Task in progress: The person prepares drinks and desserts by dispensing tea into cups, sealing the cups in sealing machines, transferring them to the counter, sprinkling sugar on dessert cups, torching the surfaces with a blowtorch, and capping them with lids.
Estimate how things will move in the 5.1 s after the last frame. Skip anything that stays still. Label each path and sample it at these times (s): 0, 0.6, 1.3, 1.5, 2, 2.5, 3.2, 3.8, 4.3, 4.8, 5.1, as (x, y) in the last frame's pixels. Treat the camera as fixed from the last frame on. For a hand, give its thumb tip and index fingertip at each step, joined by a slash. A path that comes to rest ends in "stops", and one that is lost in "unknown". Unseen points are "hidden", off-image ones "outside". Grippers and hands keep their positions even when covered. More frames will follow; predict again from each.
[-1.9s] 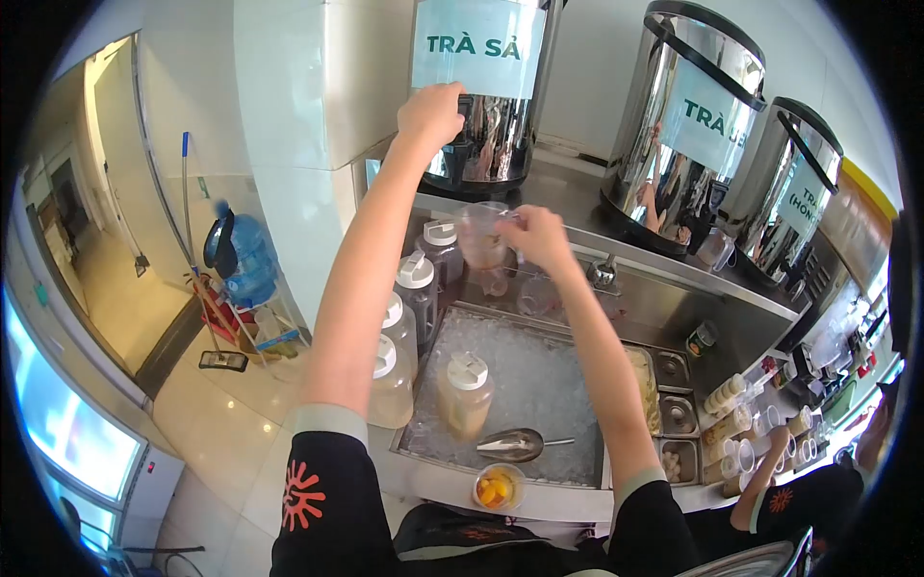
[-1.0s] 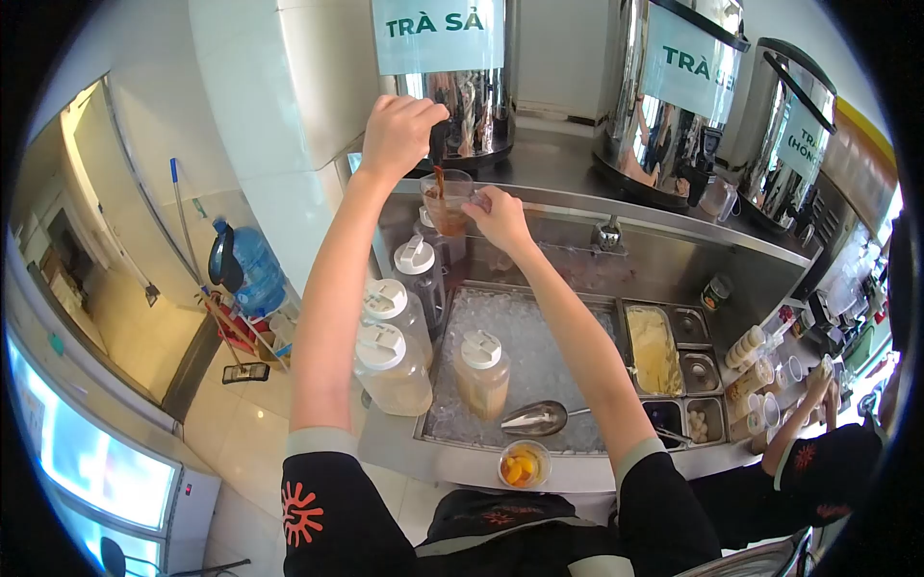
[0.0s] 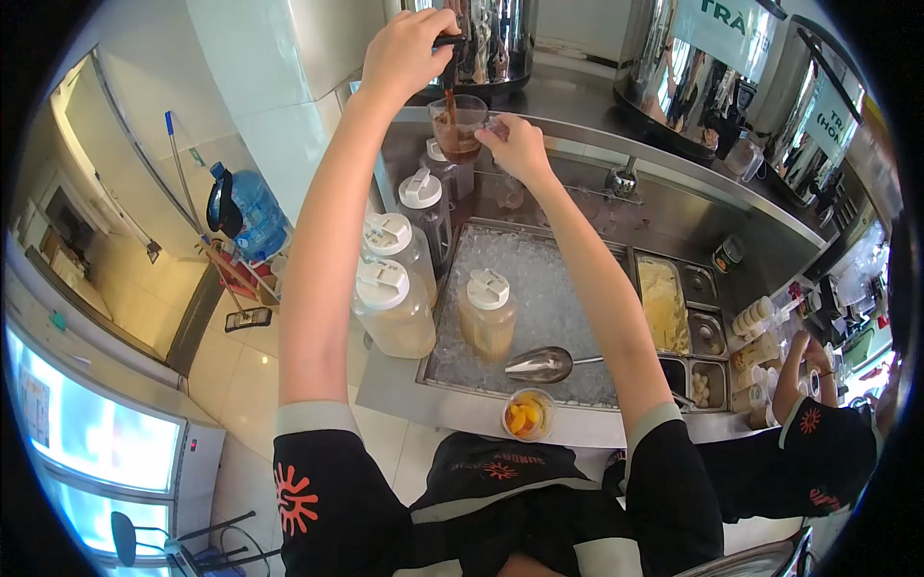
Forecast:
clear measuring cup: (458, 127) (456, 129) (456, 130) (455, 131) (454, 130) (441, 120) (501, 150) (634, 199) (574, 82) (553, 76) (541, 79)
plastic cup of peach tea: (527, 415) (527, 415) (527, 415) (527, 415) (527, 415) (527, 415) (538, 398) (613, 301) (567, 202) (506, 252) (567, 324)
black tea dispenser tap lever: (449, 40) (448, 40) (447, 40) (447, 39) (450, 40) hidden hidden (471, 14) (471, 14) hidden hidden
left hand: (451, 46)/(450, 30) (456, 44)/(449, 32) (455, 43)/(448, 31) (456, 45)/(448, 33) (455, 43)/(448, 31) (483, 16)/outside (531, 418)/(550, 364) (606, 260)/(638, 228) (569, 173)/(577, 122) (455, 241)/(508, 146) (543, 295)/(582, 237)
right hand: (477, 134)/(494, 129) (475, 137)/(492, 132) (475, 136)/(493, 133) (474, 138)/(491, 133) (476, 136)/(491, 128) (477, 131)/(488, 128) (566, 181)/(579, 172) (701, 234)/(707, 221) (606, 88)/(622, 92) (585, 107)/(603, 94) (684, 270)/(683, 263)

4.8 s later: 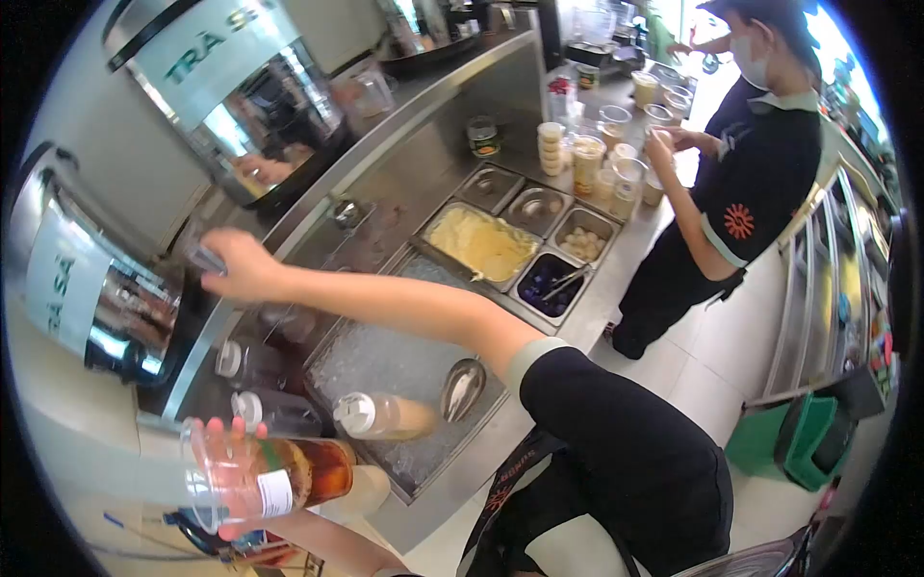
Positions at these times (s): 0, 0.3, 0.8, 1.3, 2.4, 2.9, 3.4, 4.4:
plastic cup of peach tea: (267, 476) (358, 455) (450, 380) (510, 370) (836, 272) (818, 180) (786, 114) (695, 57)
cup of milk tea with orange bottom layer: (586, 164) (586, 164) (586, 158) (589, 128) (887, 260) (863, 171) (819, 94) outside
left hand: (228, 535)/(193, 418) (305, 483)/(280, 412) (421, 384)/(410, 335) (490, 378)/(468, 314) (851, 287)/(846, 246) (833, 184)/(821, 158) (802, 116)/(783, 95) (713, 52)/(684, 39)
right hand: (207, 286)/(206, 254) (411, 261)/(406, 255) (569, 151)/(591, 124) (564, 144)/(581, 114) (892, 271)/(889, 226) (871, 172)/(864, 144) (825, 96)/(814, 72) outside

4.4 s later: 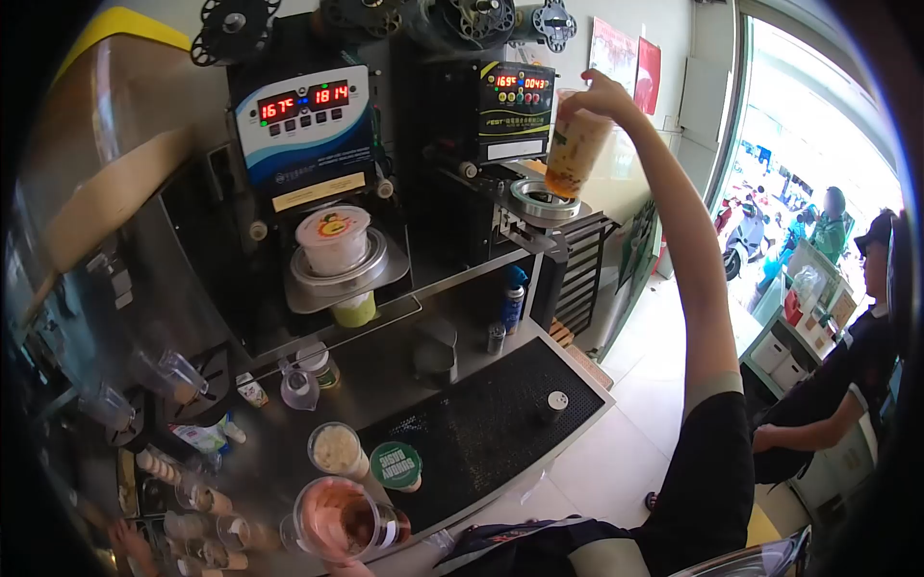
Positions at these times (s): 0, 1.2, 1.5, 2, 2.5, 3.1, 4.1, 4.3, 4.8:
plastic cup of peach tea: (346, 521) (272, 229) (303, 177) (322, 270) (329, 278) stops
cup of milk tea with orange bottom layer: (576, 146) (496, 211) stops
sealed cup of green drink: (339, 260) (339, 241) (452, 153) (532, 390) (514, 400) (523, 415) (534, 409) (525, 409) (485, 406)
left hand: (360, 567)/(319, 477) (236, 171)/(240, 153) (294, 132)/(278, 118) (313, 200)/(297, 188) (354, 272)/(316, 244) (564, 505)/(557, 496) (756, 426)/(766, 396) (733, 401)/(738, 374) (671, 460)/(684, 439)
right hand: (566, 110)/(589, 78) (323, 231)/(349, 187) (451, 140)/(502, 94) (526, 400)/(539, 337) (519, 419)/(522, 387) (541, 428)/(537, 398) (576, 404)/(570, 388) (530, 414)/(513, 385) (487, 412)/(461, 378)

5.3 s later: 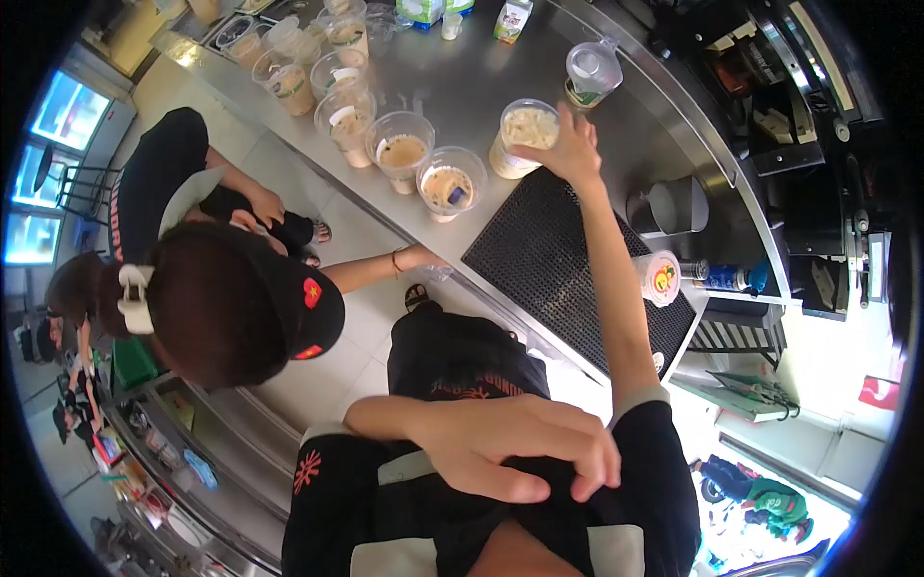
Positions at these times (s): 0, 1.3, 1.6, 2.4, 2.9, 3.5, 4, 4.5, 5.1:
cup of milk tea with foam topping: (524, 137) (700, 321) (673, 318) (689, 331) (689, 344) (689, 344) hidden hidden hidden
plastic cup of milk tea: (450, 185) (450, 185) (450, 185) (448, 186) (445, 189) (450, 205) (475, 235) (524, 242) hidden
left hand: (531, 495)/(567, 499) (594, 550)/(604, 536) (609, 461)/(618, 458) (463, 223)/(424, 169) (473, 215)/(438, 166) (467, 223)/(437, 173) (498, 216)/(496, 209) (563, 273)/(556, 200) unknown
right hand: (515, 153)/(560, 101) (719, 353)/(756, 310) (688, 338)/(724, 304) (675, 294)/(708, 262) (566, 361)/(587, 336) (515, 353)/(528, 332) (580, 350)/(592, 322) (867, 331)/(883, 350) unknown

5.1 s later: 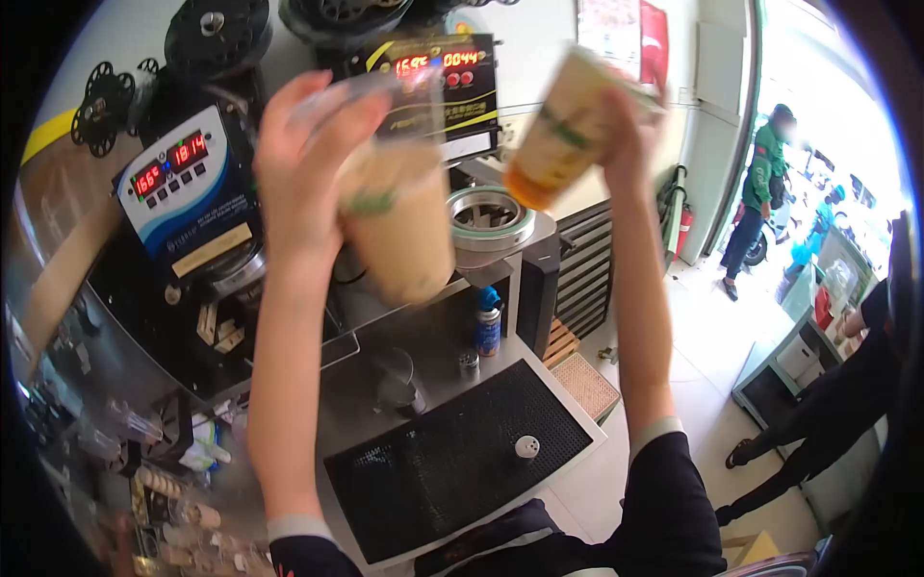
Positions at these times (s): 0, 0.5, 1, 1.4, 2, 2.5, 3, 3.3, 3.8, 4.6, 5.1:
plastic cup of peach tea: (261, 311) (261, 311) (261, 311) (261, 311) (274, 241) (426, 465) (438, 463) stops
cup of milk tea with orange bottom layer: (570, 127) (525, 352) (510, 386) stops
plastic cup of milk tea: (390, 195) (486, 181) (430, 250) (386, 271) (386, 271) (386, 271) (386, 271) (386, 271) hidden hidden hidden
plastic cup of milk tea with pearls: (270, 555) (270, 555) (270, 555) (270, 555) (267, 549) (184, 513) (147, 311) (205, 336) (191, 412) hidden hidden
stack of small empty plastic tubs: hidden hidden hidden (164, 549) (164, 549) (164, 549) (164, 549) (164, 549) (164, 549) (185, 535) (189, 533)
left hand: (372, 104)/(327, 76) (508, 149)/(466, 132) (473, 296)/(443, 232) (312, 568)/(282, 539) (284, 547)/(246, 553) (188, 513)/(133, 496) (134, 241)/(100, 220) (214, 282)/(158, 255) (174, 461)/(160, 407) (163, 536)/(183, 542) (169, 534)/(185, 531)
right hand: (603, 92)/(648, 68) (521, 373)/(529, 321) (511, 401)/(508, 358) (240, 338)/(241, 283) (219, 240)/(228, 180) (413, 494)/(412, 438) (443, 501)/(443, 452) (449, 516)/(443, 478) (339, 541)/(331, 529) (145, 517)/(157, 508) (165, 514)/(182, 524)

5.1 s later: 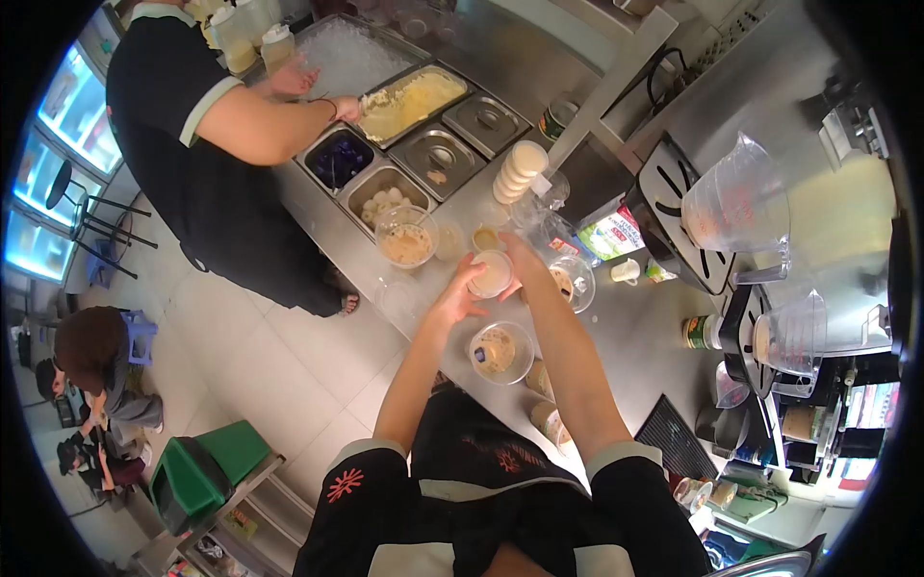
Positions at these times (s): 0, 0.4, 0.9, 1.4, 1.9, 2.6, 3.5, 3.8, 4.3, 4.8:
stack of small empty plastic tubs: (488, 274) (511, 246) (249, 483) (152, 495) (168, 481) hidden hidden hidden hidden hidden
small clear plastic tub: (449, 241) (449, 241) hidden hidden hidden hidden hidden hidden (462, 203) (488, 207)
left hand: (481, 264)/(474, 256) (497, 237)/(510, 235) (220, 498)/(250, 449) (143, 516)/(143, 496) (154, 473)/(151, 479) (162, 440)/(154, 438) (348, 219)/(355, 220) (440, 202)/(442, 203) (458, 229)/(484, 208) (474, 211)/(495, 186)
right hand: (494, 227)/(483, 247) (527, 202)/(503, 222) (234, 467)/(271, 419) (199, 485)/(205, 467) (207, 486)/(223, 476) (281, 473)/(291, 459) (484, 256)/(485, 223) (482, 228)/(491, 204) (479, 258)/(506, 230) (489, 255)/(512, 222)

